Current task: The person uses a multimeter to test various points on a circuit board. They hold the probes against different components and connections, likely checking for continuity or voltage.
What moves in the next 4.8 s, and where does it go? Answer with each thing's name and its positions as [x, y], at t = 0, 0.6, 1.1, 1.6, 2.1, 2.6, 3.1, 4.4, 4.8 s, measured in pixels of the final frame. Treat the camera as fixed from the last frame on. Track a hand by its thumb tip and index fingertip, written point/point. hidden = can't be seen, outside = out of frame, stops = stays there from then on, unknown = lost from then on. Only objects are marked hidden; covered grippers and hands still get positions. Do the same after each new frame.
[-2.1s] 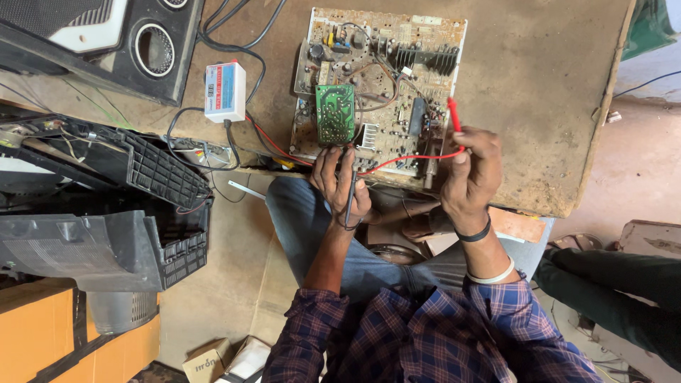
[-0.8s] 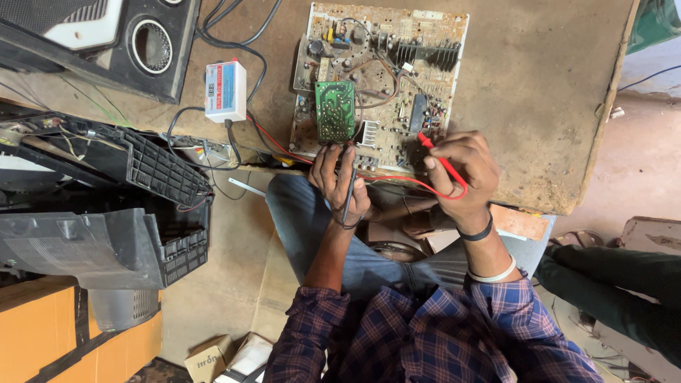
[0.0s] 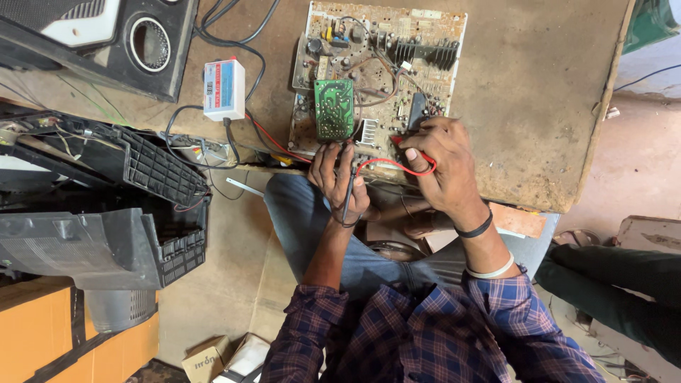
red test probe: [415, 150] [417, 148] [414, 150] [414, 147] [417, 147] [464, 149] [463, 153] [467, 175] [467, 181]
right hand: [408, 151]/[406, 144] [410, 149]/[408, 142] [407, 152]/[407, 145] [406, 149]/[406, 142] [411, 148]/[409, 141] [456, 142]/[462, 132] [457, 144]/[460, 140] [455, 159]/[457, 157] [455, 166]/[453, 163]

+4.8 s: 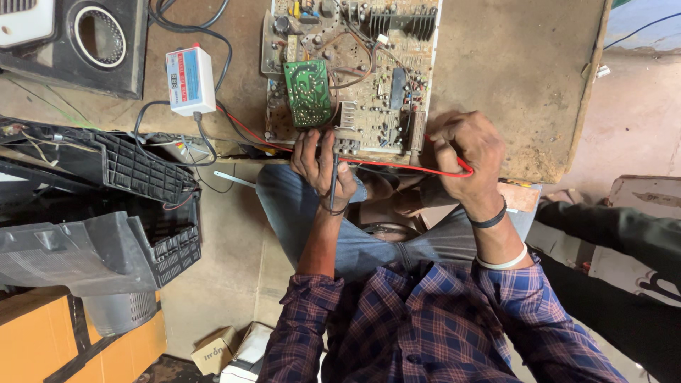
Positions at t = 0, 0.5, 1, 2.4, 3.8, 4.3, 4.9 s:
red test probe: [455, 157] [456, 158] [465, 163] [458, 171] stops
right hand: [442, 143]/[441, 140] [444, 142]/[443, 144] [453, 153]/[448, 147] [443, 160]/[439, 157] [442, 156]/[438, 152] [442, 161]/[436, 158] [445, 159]/[437, 152]

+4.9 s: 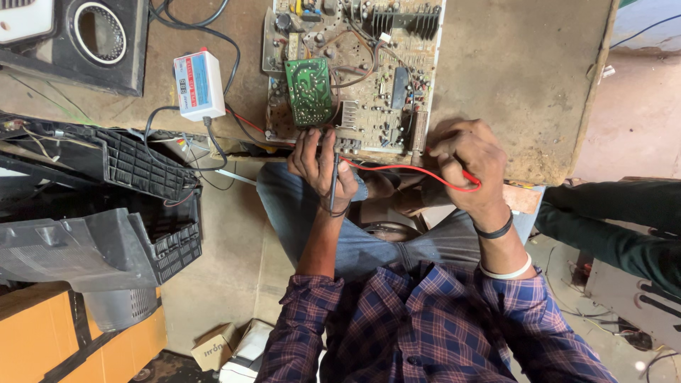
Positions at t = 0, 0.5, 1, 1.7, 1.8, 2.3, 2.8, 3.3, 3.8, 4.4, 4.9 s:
red test probe: [458, 169] [457, 169] [458, 164] [461, 160] [458, 158] [460, 160] [468, 144] [467, 139] [465, 138] [466, 139] [473, 146]
right hand: [447, 159]/[439, 152] [443, 157]/[437, 151] [445, 152]/[439, 148] [447, 147]/[444, 143] [449, 146]/[444, 140] [447, 149]/[442, 143] [455, 150]/[456, 130] [451, 141]/[450, 126] [450, 141]/[449, 127] [450, 141]/[449, 128] [457, 149]/[452, 140]

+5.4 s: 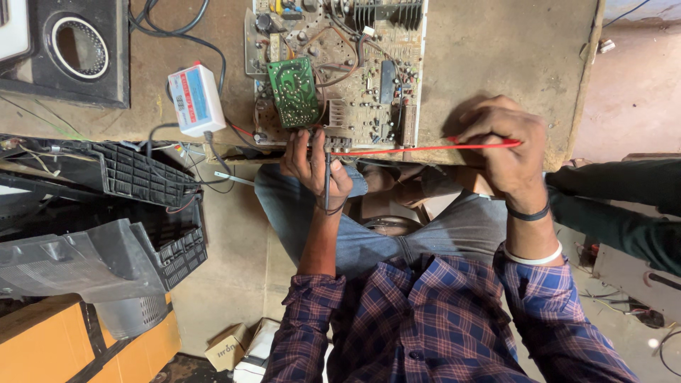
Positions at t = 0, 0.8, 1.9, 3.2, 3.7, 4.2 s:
red test probe: [486, 141] [465, 137] [461, 135] [460, 134] [461, 143] [460, 144]
right hand: [473, 136]/[463, 136] [446, 144]/[443, 131] [446, 142]/[443, 129] [449, 139]/[443, 127] [448, 152]/[440, 139] [447, 152]/[440, 139]

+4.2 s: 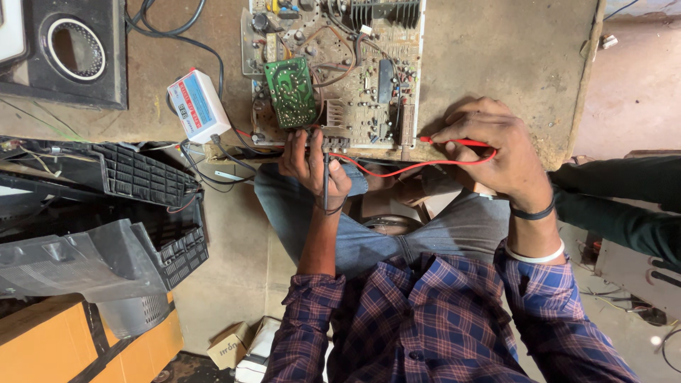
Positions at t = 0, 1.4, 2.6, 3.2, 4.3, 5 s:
red test probe: [460, 143] [460, 149] [455, 147] [454, 137] stops
right hand: [446, 151]/[439, 138] [443, 157]/[439, 146] [445, 154]/[435, 146] [444, 139]/[440, 127] [430, 138]/[430, 126] [432, 135]/[432, 125]

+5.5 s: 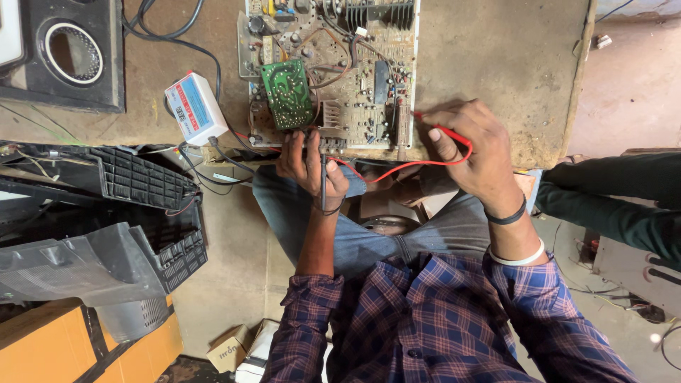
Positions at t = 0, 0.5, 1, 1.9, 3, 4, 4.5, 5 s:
red test probe: [445, 131] [444, 135] [442, 136] [440, 139] [443, 149] [447, 153] stops
right hand: [428, 132]/[430, 120] [427, 135]/[428, 125] [426, 136]/[427, 125] [422, 140]/[426, 129] [427, 148]/[429, 139] [431, 151]/[431, 146] stops

